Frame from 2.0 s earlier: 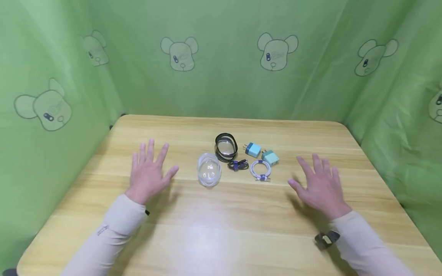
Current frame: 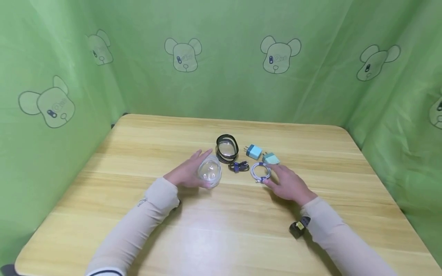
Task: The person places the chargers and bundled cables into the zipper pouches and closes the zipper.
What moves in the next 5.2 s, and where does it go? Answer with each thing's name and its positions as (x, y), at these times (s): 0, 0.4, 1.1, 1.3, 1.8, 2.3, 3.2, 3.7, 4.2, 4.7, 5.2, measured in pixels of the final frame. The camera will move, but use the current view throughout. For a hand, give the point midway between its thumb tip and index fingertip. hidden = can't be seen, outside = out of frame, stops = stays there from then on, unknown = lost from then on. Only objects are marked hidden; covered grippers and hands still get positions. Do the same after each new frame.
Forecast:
clear zipper pouch with white trim: (209, 172) (210, 172) (211, 172) (212, 172) (213, 171) (214, 168) (215, 163) (216, 161) (218, 160) (219, 159) (222, 160)
left hand: (222, 167) (224, 168) (225, 167) (226, 167) (228, 164) (228, 161) (229, 155) (229, 153) (229, 152) (231, 152) (233, 153)
right hand: (275, 172) (274, 173) (272, 179) (272, 180) (275, 181) (275, 179) (275, 176) (276, 176) (277, 175) (275, 172) (274, 171)

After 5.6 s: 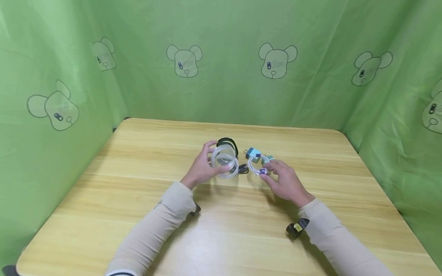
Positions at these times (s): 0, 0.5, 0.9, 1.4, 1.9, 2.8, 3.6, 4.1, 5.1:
coiled white cable with purple ties: (258, 165) (259, 159) (260, 154) (263, 152) (266, 150) (258, 151) (256, 151) (256, 150) (252, 153)
right hand: (272, 171) (273, 166) (274, 160) (279, 155) (281, 153) (276, 148) (275, 147) (275, 145) (269, 149)

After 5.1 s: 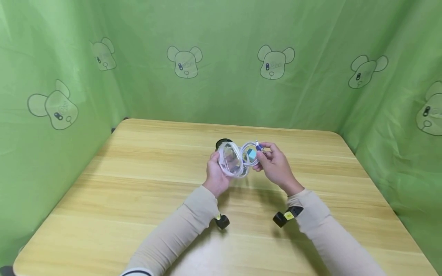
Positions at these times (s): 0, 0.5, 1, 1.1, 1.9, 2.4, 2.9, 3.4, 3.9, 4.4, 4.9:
coiled white cable with purple ties: (251, 153) (246, 158) (242, 162) stops
right hand: (268, 149) (265, 153) (263, 154) (263, 154) (260, 158) (260, 160) (261, 159) (262, 160) (262, 160) (260, 157) (259, 156)

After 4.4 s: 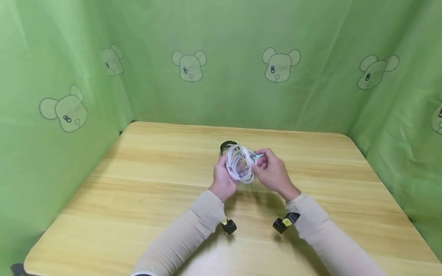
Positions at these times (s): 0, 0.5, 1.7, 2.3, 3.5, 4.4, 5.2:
right hand: (264, 160) (264, 159) (271, 157) (271, 156) (289, 161) (282, 170) (283, 169)

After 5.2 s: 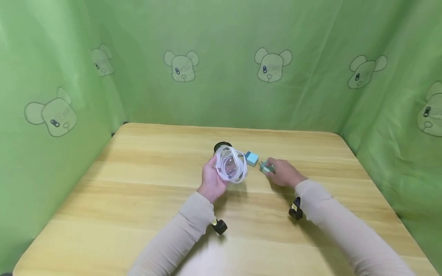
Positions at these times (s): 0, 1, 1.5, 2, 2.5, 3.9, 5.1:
clear zipper pouch with white trim: (231, 165) (227, 163) (223, 163) (211, 167) (213, 176) (214, 178) (221, 180)
coiled white cable with purple ties: (231, 166) (226, 165) (222, 164) (211, 169) (213, 177) (214, 179) (221, 182)
mint green wall charger: (267, 168) (268, 166) (269, 165) (270, 164) (270, 164) (268, 174) (265, 177)
left hand: (232, 152) (227, 153) (223, 152) (212, 158) (214, 165) (214, 168) (219, 171)
right hand: (276, 169) (278, 166) (279, 164) (280, 163) (281, 163) (280, 172) (279, 178)

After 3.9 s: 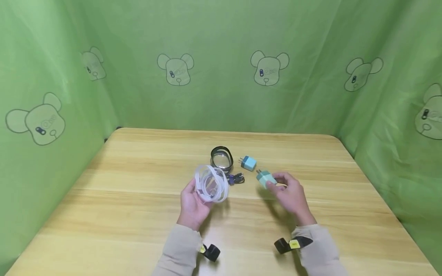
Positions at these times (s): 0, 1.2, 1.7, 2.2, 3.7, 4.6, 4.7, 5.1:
clear zipper pouch with white trim: (211, 184) (218, 186) (220, 186) (221, 187) (226, 188) (229, 190) stops
coiled white cable with purple ties: (211, 185) (218, 188) (220, 188) (221, 188) (226, 190) (229, 191) stops
mint green wall charger: (267, 179) (264, 182) (260, 182) (256, 181) (248, 185) (245, 188) stops
left hand: (211, 173) (216, 176) (218, 176) (218, 177) (223, 179) (228, 179) stops
right hand: (279, 177) (278, 183) (274, 183) (271, 183) (262, 188) (259, 190) stops

